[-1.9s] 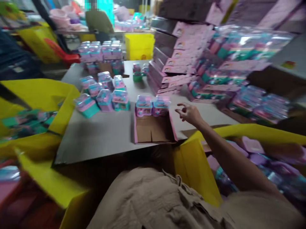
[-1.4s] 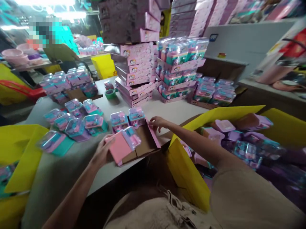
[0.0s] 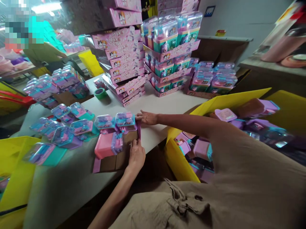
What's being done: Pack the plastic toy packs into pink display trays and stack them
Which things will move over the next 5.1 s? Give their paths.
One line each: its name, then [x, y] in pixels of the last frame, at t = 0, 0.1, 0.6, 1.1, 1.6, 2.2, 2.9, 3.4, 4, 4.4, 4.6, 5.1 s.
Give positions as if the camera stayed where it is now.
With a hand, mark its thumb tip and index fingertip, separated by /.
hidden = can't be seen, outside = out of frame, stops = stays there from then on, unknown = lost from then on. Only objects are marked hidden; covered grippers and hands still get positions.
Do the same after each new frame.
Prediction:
left hand: [139, 147]/[140, 142] [137, 150]/[139, 143] [135, 156]/[139, 148] [138, 147]/[139, 137] [138, 151]/[139, 141] [139, 152]/[144, 145] [140, 151]/[141, 146] [139, 151]/[142, 147] [142, 145]/[143, 146] [141, 138]/[143, 139] [142, 140]/[141, 134] [110, 153]/[112, 133]
right hand: [139, 123]/[139, 126] [140, 122]/[139, 124] [140, 125]/[142, 125] [143, 131]/[145, 126] [150, 133]/[148, 131] [154, 130]/[145, 132] [152, 136]/[150, 134] [151, 135]/[150, 136] [150, 129]/[149, 126] [146, 123]/[142, 123] [149, 122]/[146, 123] [144, 144]/[138, 145]

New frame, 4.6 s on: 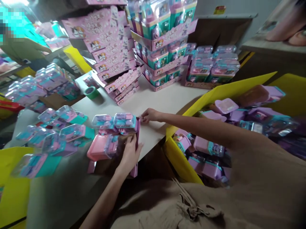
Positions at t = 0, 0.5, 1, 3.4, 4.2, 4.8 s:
pink cardboard display tray: [115, 156] [118, 155] [115, 161] [115, 161] [75, 195] [119, 158]
pink toy pack with clear lid: [103, 147] [107, 146] [116, 145] [123, 143] stops
pink toy pack with clear lid: hidden hidden hidden outside hidden [71, 166]
left hand: [139, 141]/[138, 134] [106, 158]/[106, 136] [125, 154]/[105, 140] outside outside [102, 164]/[81, 145]
right hand: [145, 120]/[142, 122] [142, 144]/[136, 145] [118, 155]/[111, 128] unknown

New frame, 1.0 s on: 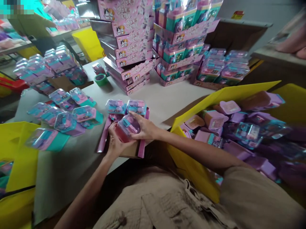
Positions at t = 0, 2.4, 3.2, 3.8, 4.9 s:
pink cardboard display tray: [125, 140] [125, 140] [101, 156] [129, 140] [130, 139]
pink toy pack with clear lid: [126, 128] [135, 127] [135, 127] [135, 127] [136, 120]
pink toy pack with clear lid: hidden outside outside [100, 131] [114, 127]
left hand: [134, 137]/[118, 122] outside outside [113, 143]/[95, 123] [119, 129]/[122, 114]

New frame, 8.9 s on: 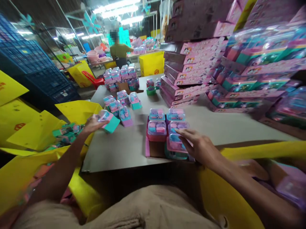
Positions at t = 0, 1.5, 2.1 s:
teal toy pack with clear lid: [177, 147] [177, 147] [183, 147]
teal toy pack with clear lid: [108, 121] [156, 146] [157, 145]
left hand: [109, 121]/[100, 118] [148, 148]/[144, 131] [157, 149]/[164, 134]
right hand: [176, 135]/[168, 130] [160, 145]/[157, 131] [180, 152]/[174, 133]

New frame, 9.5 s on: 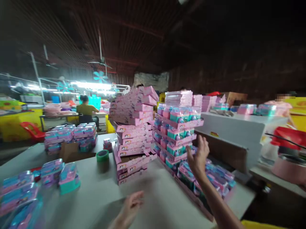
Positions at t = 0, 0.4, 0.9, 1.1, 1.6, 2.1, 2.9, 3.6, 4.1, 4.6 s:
pink cardboard display tray: [139, 94] [131, 89] [130, 95] [131, 88] [70, 196] outside outside outside outside outside
right hand: [188, 145]/[198, 135] [140, 95]/[142, 88] [137, 90]/[141, 90] [143, 82]/[141, 85] outside [110, 220]/[115, 217] [105, 217]/[111, 211] outside [199, 198]/[195, 192] outside

